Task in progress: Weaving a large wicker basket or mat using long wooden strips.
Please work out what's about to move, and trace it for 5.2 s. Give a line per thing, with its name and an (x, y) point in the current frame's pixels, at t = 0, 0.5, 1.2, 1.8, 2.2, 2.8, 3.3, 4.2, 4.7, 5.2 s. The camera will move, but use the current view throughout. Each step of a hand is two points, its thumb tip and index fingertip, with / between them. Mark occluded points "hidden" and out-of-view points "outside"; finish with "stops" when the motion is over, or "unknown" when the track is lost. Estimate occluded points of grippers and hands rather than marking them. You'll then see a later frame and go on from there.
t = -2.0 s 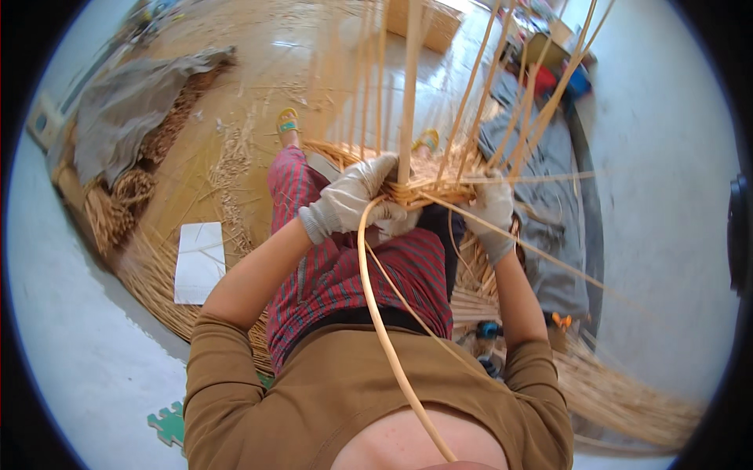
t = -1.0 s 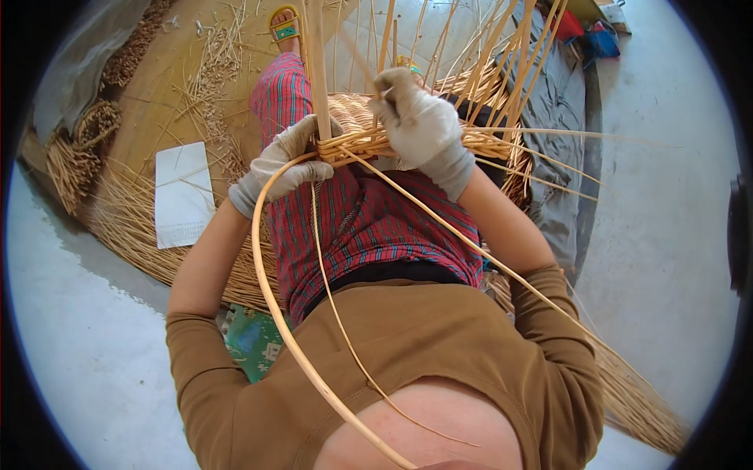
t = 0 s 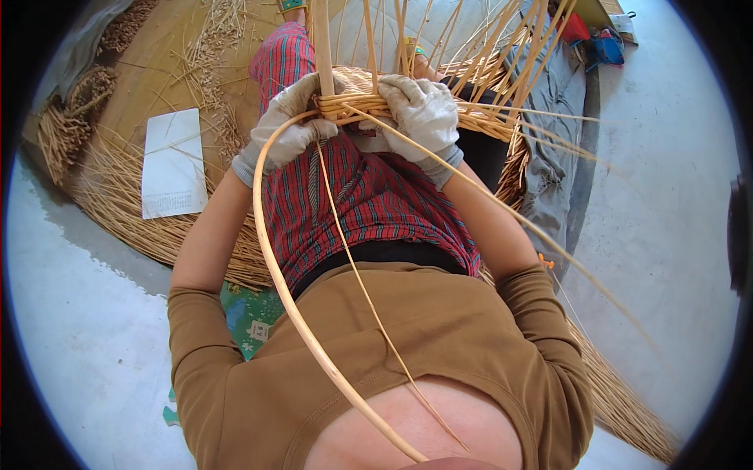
partly woven wicker basket: (388, 100) (383, 96) (380, 84) (385, 94) (377, 93) (394, 94) (400, 97) (405, 100) stops
left hand: (333, 128)/(338, 79) (334, 133)/(338, 84) (350, 128)/(322, 91) (336, 142)/(348, 97) (328, 129)/(332, 94) (332, 129)/(333, 85) (314, 114)/(333, 80) (257, 64)/(322, 73) (250, 73)/(312, 82) (242, 78)/(310, 86)
right hand: (375, 124)/(380, 84) (345, 50)/(348, 7) outside outside/(290, 4) (344, 63)/(347, 40) (364, 115)/(382, 89) (317, 257)/(266, 212) (455, 261)/(439, 262) (450, 249)/(434, 252) (448, 152)/(457, 143)

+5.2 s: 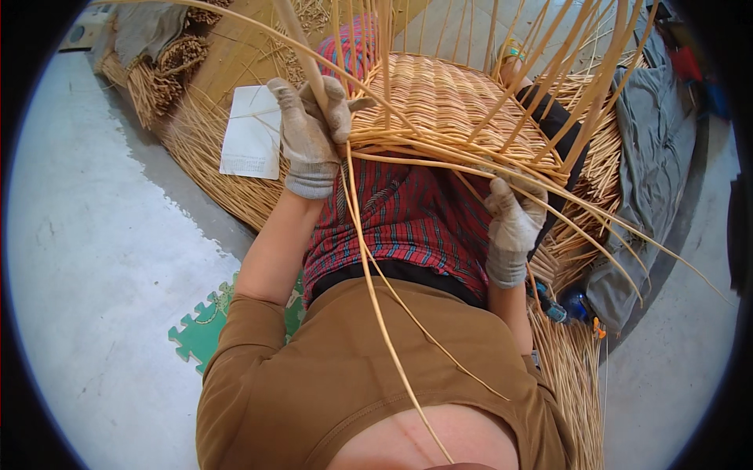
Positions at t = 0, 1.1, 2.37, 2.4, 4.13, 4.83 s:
partly woven wicker basket: (445, 114) (462, 116) (464, 117) (466, 117) (459, 116) (459, 116)
long tapered brownish wicker strip: hidden hidden hidden hidden (484, 219) (512, 261)
left hand: (265, 87)/(340, 92) (395, 137)/(364, 102) (424, 130)/(397, 107) (424, 131)/(397, 107) (311, 153)/(348, 163) (519, 237)/(536, 219)
right hand: (496, 180)/(513, 171) (503, 165)/(515, 156) (485, 178)/(491, 186) (476, 192)/(480, 200) (678, 373)/(680, 367) (556, 360)/(551, 354)

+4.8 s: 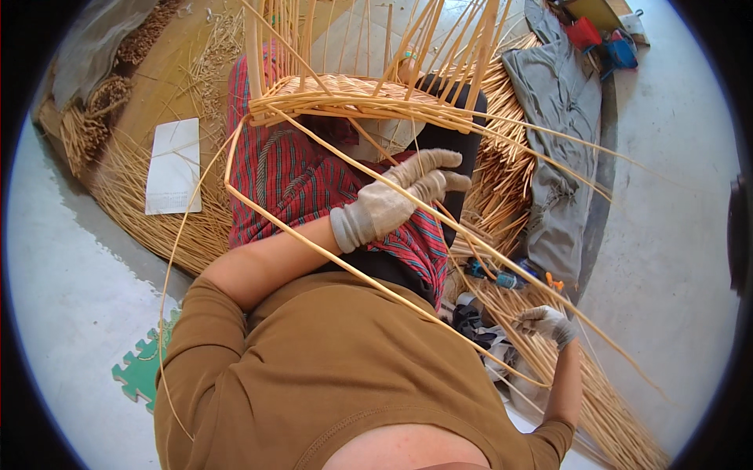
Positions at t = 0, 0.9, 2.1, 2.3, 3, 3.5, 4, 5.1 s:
partly woven wicker basket: (362, 96) (362, 96) (350, 94) (346, 93) (362, 98) (359, 97) (362, 94) (348, 89)
long tapered brownish wicker strip: (441, 209) (406, 176) (381, 168) (377, 171) (385, 165) (385, 165) (385, 165) (362, 174)
left hand: (440, 180)/(452, 165) (350, 140)/(361, 155) (349, 136)/(354, 133) (346, 147)/(347, 136) (359, 134)/(363, 135) (350, 134)/(359, 129) (344, 133)/(354, 130) (338, 140)/(343, 140)
right hand: (525, 319)/(518, 316) (434, 236)/(430, 232) (334, 53)/(348, 52) (347, 48)/(366, 45) (362, 200)/(369, 204) (361, 191)/(367, 195) (395, 102)/(401, 106) (364, 59)/(361, 63)

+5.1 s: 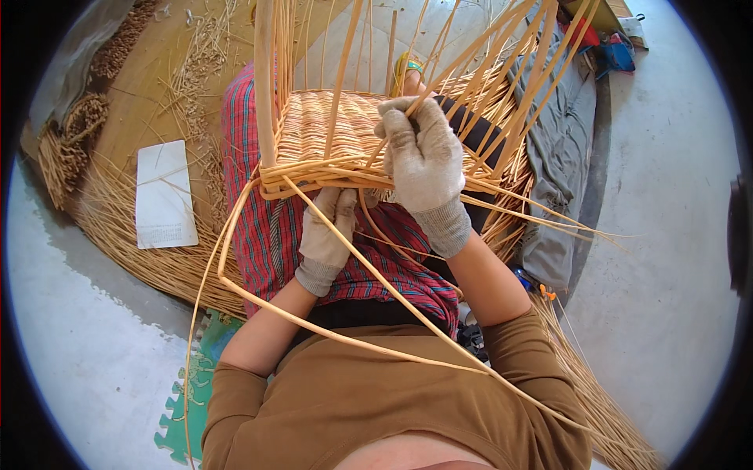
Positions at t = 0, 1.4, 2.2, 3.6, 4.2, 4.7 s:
partly woven wicker basket: (365, 139) (355, 137) (380, 138) (372, 167) (420, 153) (359, 157)
long tapered brownish wicker strip: (382, 235) (405, 243) (400, 250) (403, 237) (415, 217) hidden
left hand: (353, 193)/(356, 189) (377, 183)/(366, 161) (373, 173)/(363, 157) (278, 260)/(252, 237) (248, 315)/(226, 289) (256, 325)/(230, 285)
right hand: (391, 115)/(385, 117) (362, 137)/(359, 122) outside outside/(317, 7) unknown

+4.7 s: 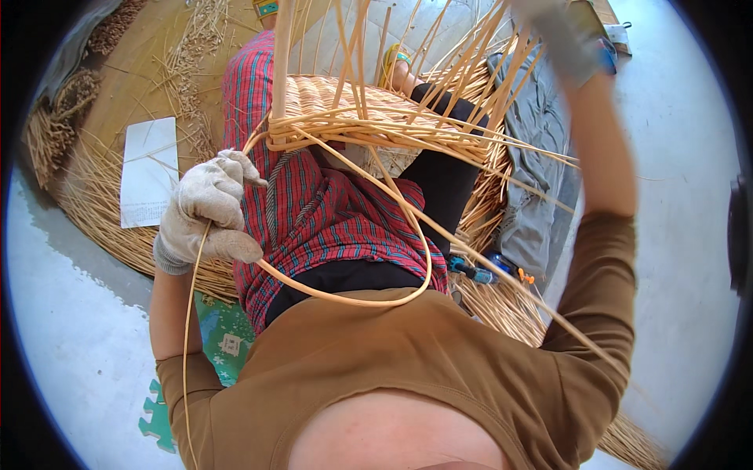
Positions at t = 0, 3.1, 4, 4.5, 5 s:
partly woven wicker basket: (374, 114) (378, 105) (384, 105) (395, 118) (386, 124)
long tapered brownish wicker strip: hidden hidden (599, 275) (581, 236) (589, 282)
left hand: (260, 274)/(234, 233) (286, 184)/(270, 127) (281, 147)/(315, 104) (273, 155)/(299, 106) (259, 141)/(261, 79)

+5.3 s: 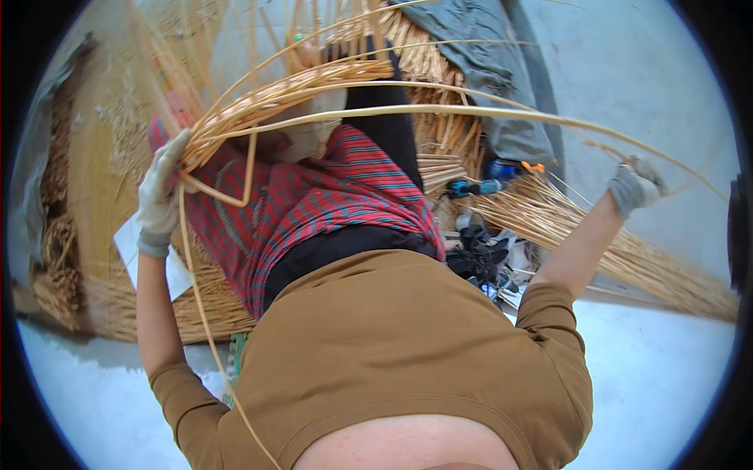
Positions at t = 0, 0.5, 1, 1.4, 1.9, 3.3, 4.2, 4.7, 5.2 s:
partly woven wicker basket: (288, 96) (293, 91) (254, 109) (259, 98) (254, 94) (251, 98) (250, 96) (255, 96) (257, 90)
long tapered brownish wicker strip: (671, 190) (481, 104) (312, 204) stops
left hand: (188, 175)/(185, 133) (237, 193)/(238, 185) (210, 231)/(197, 206) (188, 174)/(196, 124) (191, 180)/(201, 136) (190, 168)/(201, 131) (196, 176)/(195, 151) (192, 165)/(190, 151) (189, 185)/(194, 152)
right hand: (652, 169)/(645, 180) (421, 111)/(384, 128) (259, 228)/(262, 192) (239, 206)/(261, 197) (241, 210)/(266, 205) (266, 183)/(283, 171) (257, 181)/(276, 82) (255, 147)/(268, 96) (254, 148)/(258, 101)

